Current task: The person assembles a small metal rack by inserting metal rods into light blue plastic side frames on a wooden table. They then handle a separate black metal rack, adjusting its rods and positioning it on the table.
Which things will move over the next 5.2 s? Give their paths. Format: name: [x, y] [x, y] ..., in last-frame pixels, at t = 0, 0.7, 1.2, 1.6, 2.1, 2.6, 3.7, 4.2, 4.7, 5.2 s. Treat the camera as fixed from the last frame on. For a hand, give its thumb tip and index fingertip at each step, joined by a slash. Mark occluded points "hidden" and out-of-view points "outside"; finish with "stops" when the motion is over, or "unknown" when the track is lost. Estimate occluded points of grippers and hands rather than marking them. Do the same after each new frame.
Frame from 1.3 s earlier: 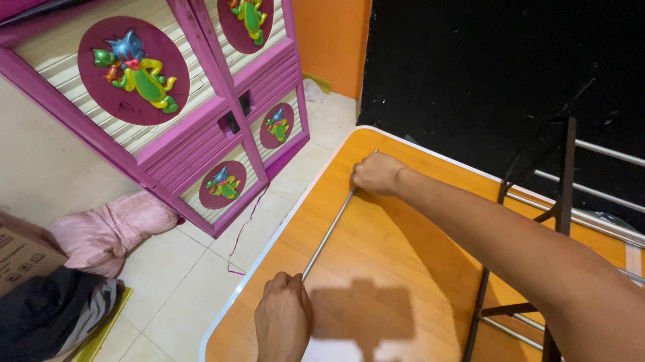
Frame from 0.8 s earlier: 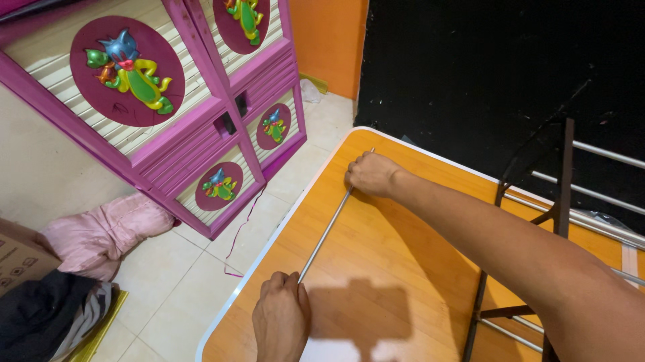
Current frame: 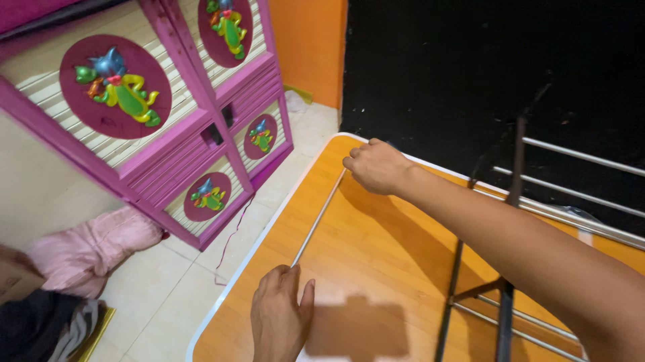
black metal rack: [564, 226] [564, 226] [564, 226] [564, 226] [589, 298] [599, 304] [618, 313] [629, 321] [634, 319] outside
left hand: [310, 282]/[296, 266] [472, 335]/[459, 304] outside/[563, 346] [529, 335]/[511, 295] [479, 316]/[471, 279] [487, 317]/[476, 282] [483, 313]/[474, 281] [478, 313]/[469, 281] [472, 310]/[468, 278] [486, 317]/[467, 282]
right hand: [361, 172]/[359, 167] [568, 257]/[573, 232] outside outside [556, 313]/[564, 293] [505, 288]/[507, 277] [479, 277]/[482, 266] [481, 278]/[491, 279] [480, 279]/[495, 282] [491, 280]/[505, 277]

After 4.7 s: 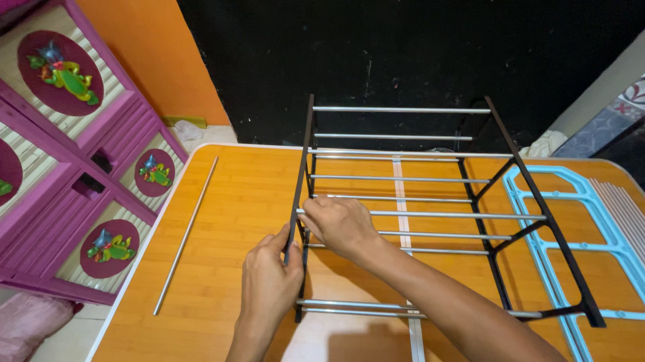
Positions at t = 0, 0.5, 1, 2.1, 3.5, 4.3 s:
silver metal rod: [421, 214] [419, 213] [421, 210] [405, 204] [401, 205] [397, 205]
black metal rack: [412, 199] [411, 202] [417, 199] [400, 194] [409, 193] [412, 196]
left hand: [293, 244]/[289, 222] [299, 245]/[287, 225] [351, 245]/[338, 218] [501, 221]/[502, 204] [497, 217]/[478, 215] [495, 212]/[474, 214]
right hand: [300, 219]/[313, 215] [310, 215]/[322, 209] [377, 226]/[388, 200] [541, 222]/[547, 204] [548, 224]/[548, 201] [546, 221]/[553, 195]

